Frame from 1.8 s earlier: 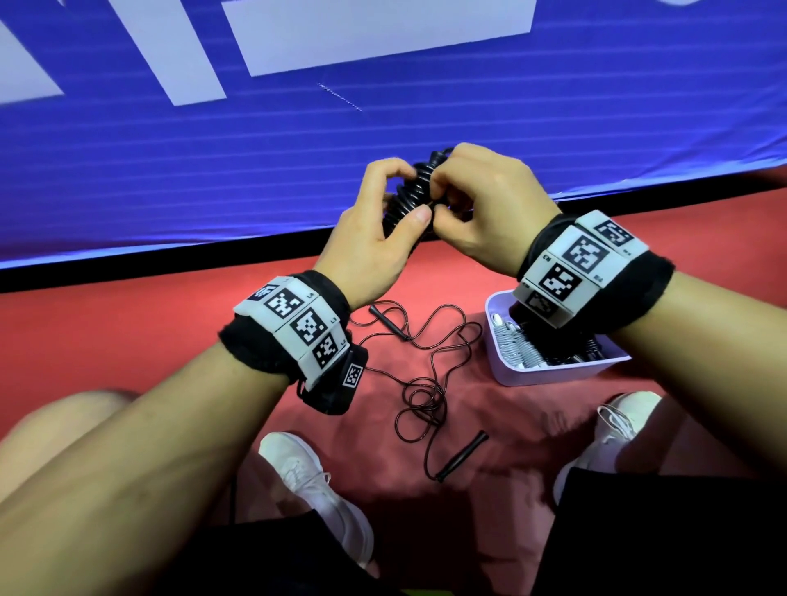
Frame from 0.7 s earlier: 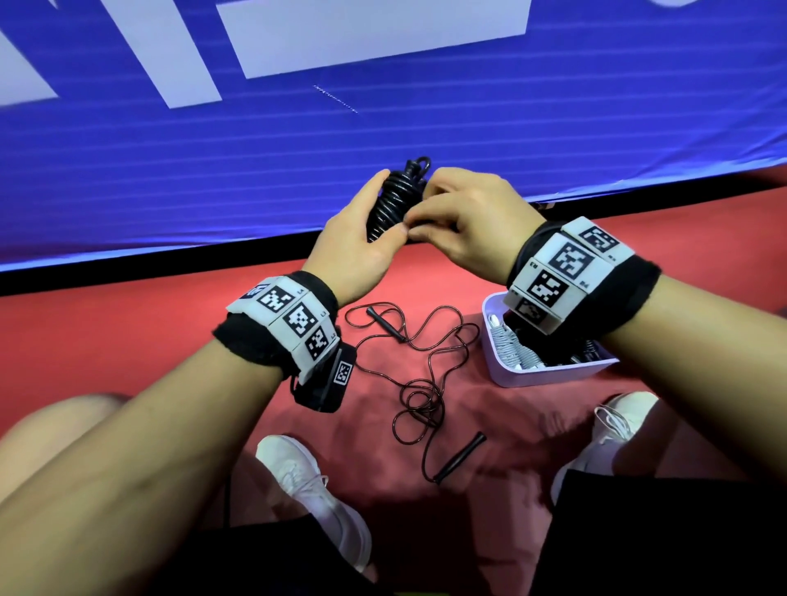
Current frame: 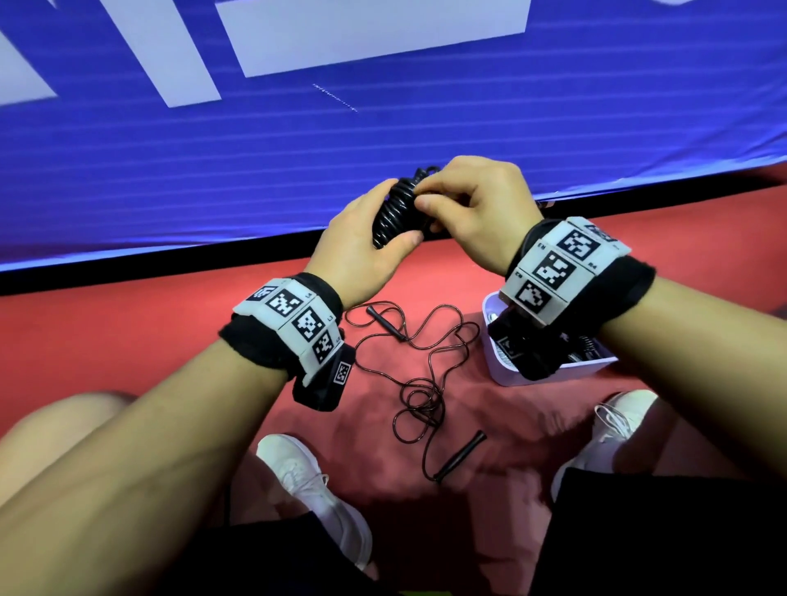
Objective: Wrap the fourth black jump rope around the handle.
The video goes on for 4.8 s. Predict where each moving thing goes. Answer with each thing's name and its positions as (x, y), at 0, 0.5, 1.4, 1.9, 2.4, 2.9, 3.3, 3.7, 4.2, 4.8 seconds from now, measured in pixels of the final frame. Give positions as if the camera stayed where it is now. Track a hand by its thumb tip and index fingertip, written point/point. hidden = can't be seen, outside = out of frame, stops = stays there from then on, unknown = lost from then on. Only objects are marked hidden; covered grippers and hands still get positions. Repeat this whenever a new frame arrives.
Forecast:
black jump rope: (398, 211) (399, 204) (397, 201) (396, 198) (410, 194) (394, 207) (391, 205) (397, 205) (413, 205) (434, 214)
left hand: (419, 236)/(406, 188) (411, 228)/(398, 168) (406, 221)/(390, 163) (399, 213)/(385, 157) (408, 210)/(397, 155) (422, 221)/(397, 163) (401, 204)/(388, 160) (404, 202)/(387, 160) (417, 212)/(416, 162) (439, 205)/(442, 173)
right hand: (418, 194)/(409, 196) (429, 210)/(422, 215) (424, 200)/(426, 209) (422, 197)/(411, 210) (437, 177)/(428, 192) (445, 184)/(435, 157) (441, 194)/(427, 157) (439, 196)/(430, 171) (445, 188)/(435, 170) (451, 186)/(457, 181)

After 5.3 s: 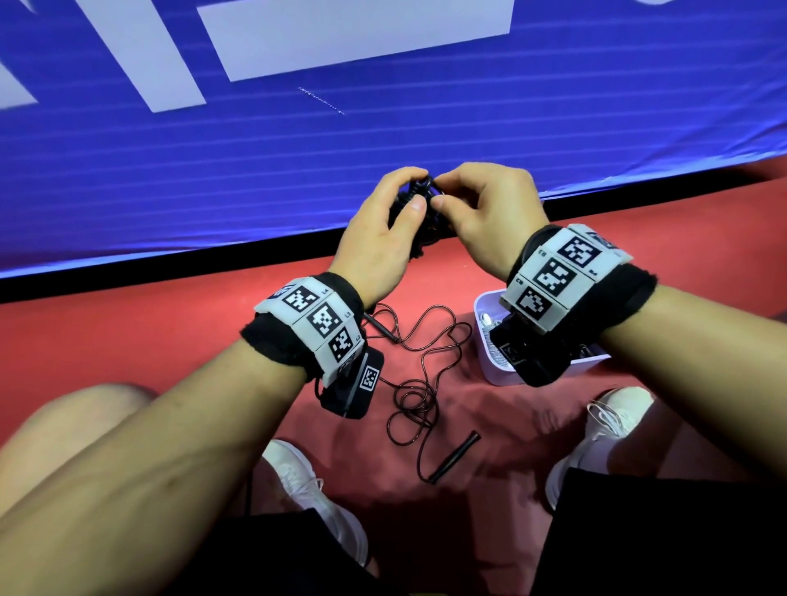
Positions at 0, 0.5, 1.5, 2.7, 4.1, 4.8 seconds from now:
black jump rope: (422, 219) (418, 226) (409, 226) (407, 233) (510, 225) (533, 269)
left hand: (417, 199)/(429, 173) (402, 193)/(427, 186) (397, 177)/(416, 173) (407, 184)/(415, 176) (508, 201)/(502, 168) (530, 250)/(518, 241)
right hand: (435, 193)/(428, 186) (432, 208)/(424, 190) (426, 191)/(417, 181) (432, 196)/(425, 202) (522, 221)/(532, 203) (535, 269)/(545, 253)

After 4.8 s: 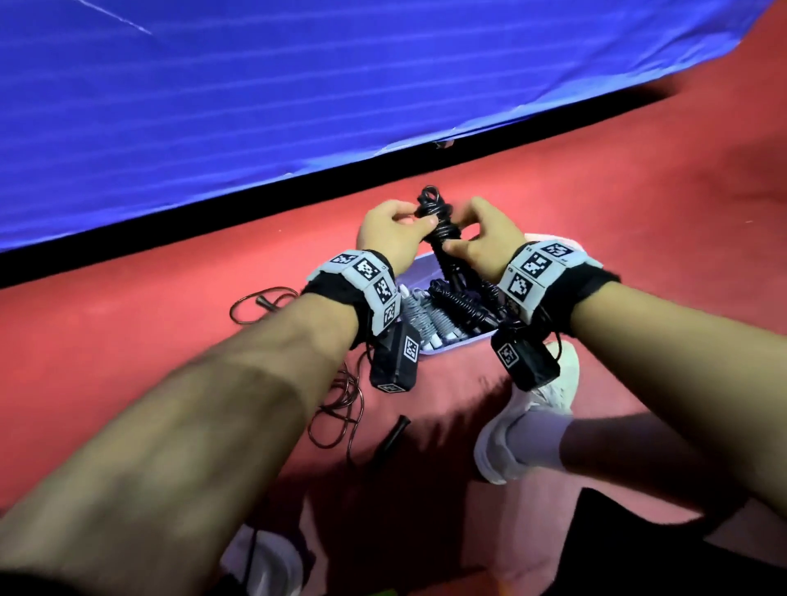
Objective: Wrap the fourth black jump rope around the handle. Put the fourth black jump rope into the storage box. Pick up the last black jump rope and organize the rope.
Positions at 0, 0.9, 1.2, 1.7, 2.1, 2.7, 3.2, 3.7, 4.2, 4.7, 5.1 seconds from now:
black jump rope: (443, 240) (462, 293) (459, 305) stops
black jump rope: (341, 391) (341, 391) (341, 391) (325, 360) (321, 349) (312, 331) (304, 316) (317, 312) (305, 309) (230, 305) (88, 267)
left hand: (436, 219)/(420, 209) (452, 290)/(451, 274) (372, 287)/(372, 283) (327, 390)/(326, 378) (326, 381)/(322, 374) (310, 374)/(298, 352) (272, 323)/(269, 308) (285, 320)/(291, 297) (283, 311)/(273, 313) (130, 172)/(128, 176) outside
right hand: (443, 243)/(453, 222) (472, 288)/(468, 278) (405, 284)/(397, 288) (357, 384)/(340, 371) (346, 371)/(334, 366) (369, 385)/(354, 370) (341, 331)/(343, 325) (338, 333)/(337, 330) (341, 320)/(341, 321) (312, 167)/(315, 149) outside

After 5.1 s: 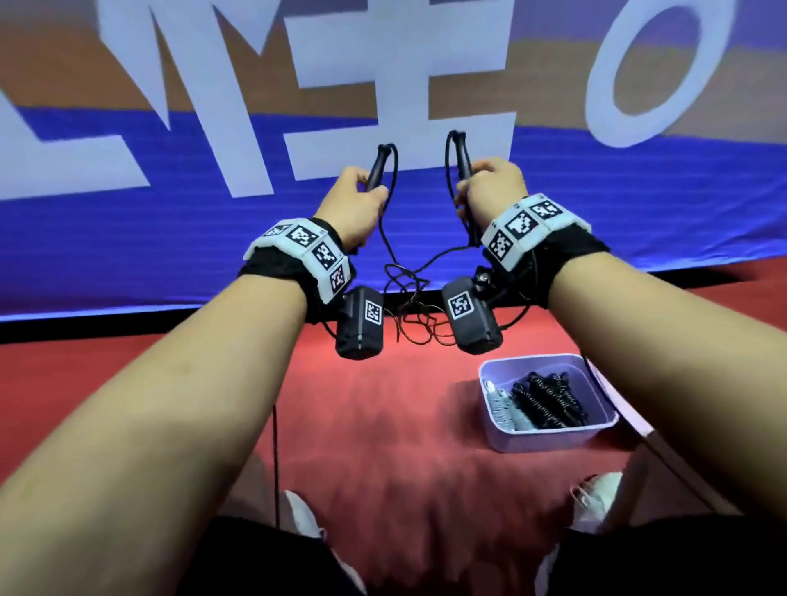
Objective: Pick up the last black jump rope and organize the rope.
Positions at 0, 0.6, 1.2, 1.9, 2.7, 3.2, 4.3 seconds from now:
black jump rope: (412, 280) (428, 298) (432, 289) (424, 278) (430, 267) (428, 269) (402, 265)
left hand: (381, 189)/(377, 193) (423, 243)/(429, 251) (426, 255)/(435, 254) (419, 278)/(423, 281) (422, 275)/(433, 269) (423, 285)/(431, 266) (396, 240)/(400, 240)
right hand: (465, 188)/(458, 176) (433, 250)/(445, 236) (443, 228)/(434, 233) (434, 246)/(427, 251) (443, 231)/(457, 251) (445, 231)/(453, 252) (411, 275)/(412, 291)

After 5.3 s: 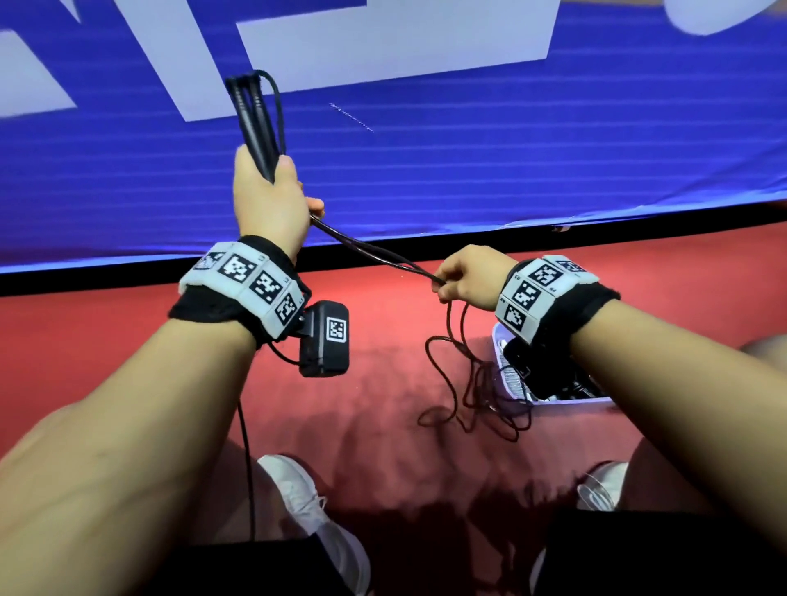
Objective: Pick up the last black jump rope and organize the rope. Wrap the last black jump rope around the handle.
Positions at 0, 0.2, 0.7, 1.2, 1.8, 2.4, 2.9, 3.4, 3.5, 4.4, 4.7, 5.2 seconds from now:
black jump rope: (322, 224) (331, 242) (340, 241) (356, 219) (355, 239) (370, 228) (363, 239) (443, 264) (450, 267) (379, 217) (387, 218) (393, 223)
left hand: (277, 158)/(282, 158) (295, 168)/(295, 166) (307, 163)/(306, 153) (316, 166)/(314, 153) (321, 175)/(325, 173) (363, 188)/(368, 190) (350, 209)/(347, 209) (433, 281)/(424, 290) (440, 278)/(424, 282) (383, 211)/(377, 214) (388, 222)/(381, 234) (398, 234)/(386, 246)
right hand: (439, 296)/(435, 298) (428, 256)/(428, 261) (411, 253)/(423, 270) (434, 186)/(427, 186) (439, 257)/(438, 255) (370, 275)/(381, 304) (415, 250)/(424, 258) (425, 238)/(433, 246) (432, 229)/(449, 243) (390, 249)/(392, 258) (398, 246)/(396, 260) (399, 211)/(424, 213)

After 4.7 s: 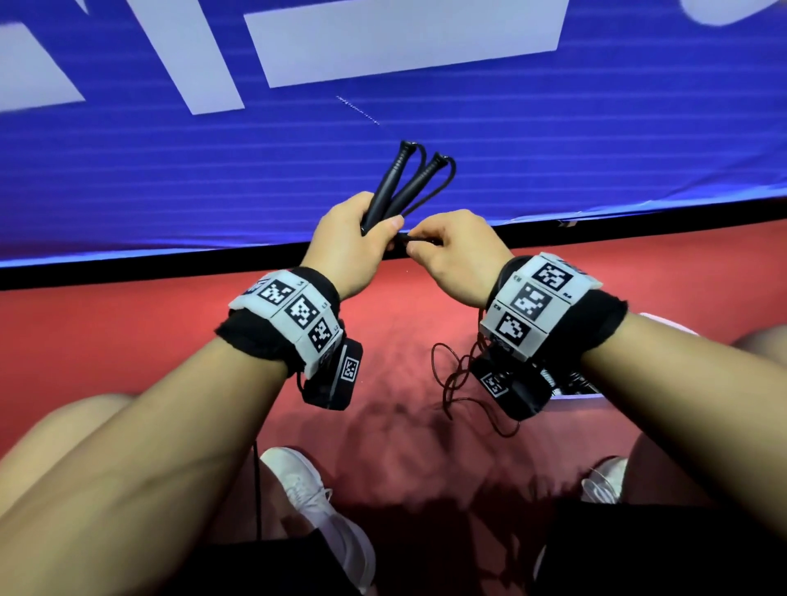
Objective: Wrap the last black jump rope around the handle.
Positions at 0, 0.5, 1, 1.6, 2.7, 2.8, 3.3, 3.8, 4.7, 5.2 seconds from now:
black jump rope: (396, 211) (402, 216) (416, 228) (423, 223) (407, 234) (429, 247) (450, 266) (414, 212) (375, 208) (373, 210)
left hand: (397, 216)/(390, 227) (407, 227)/(395, 239) (423, 244)/(408, 262) (419, 235)/(412, 241) (391, 241)/(390, 234) (411, 254)/(417, 254) (443, 274)/(439, 279) (402, 205)/(412, 203) (377, 204)/(363, 206) (373, 206)/(360, 206)
right hand: (408, 240)/(405, 254) (409, 204)/(433, 206) (439, 172)/(432, 181) (458, 157)/(465, 194) (435, 210)/(433, 225) (446, 200)/(440, 216) (451, 201)/(461, 217) (397, 259)/(390, 259) (397, 250)/(411, 268) (420, 256)/(422, 264)

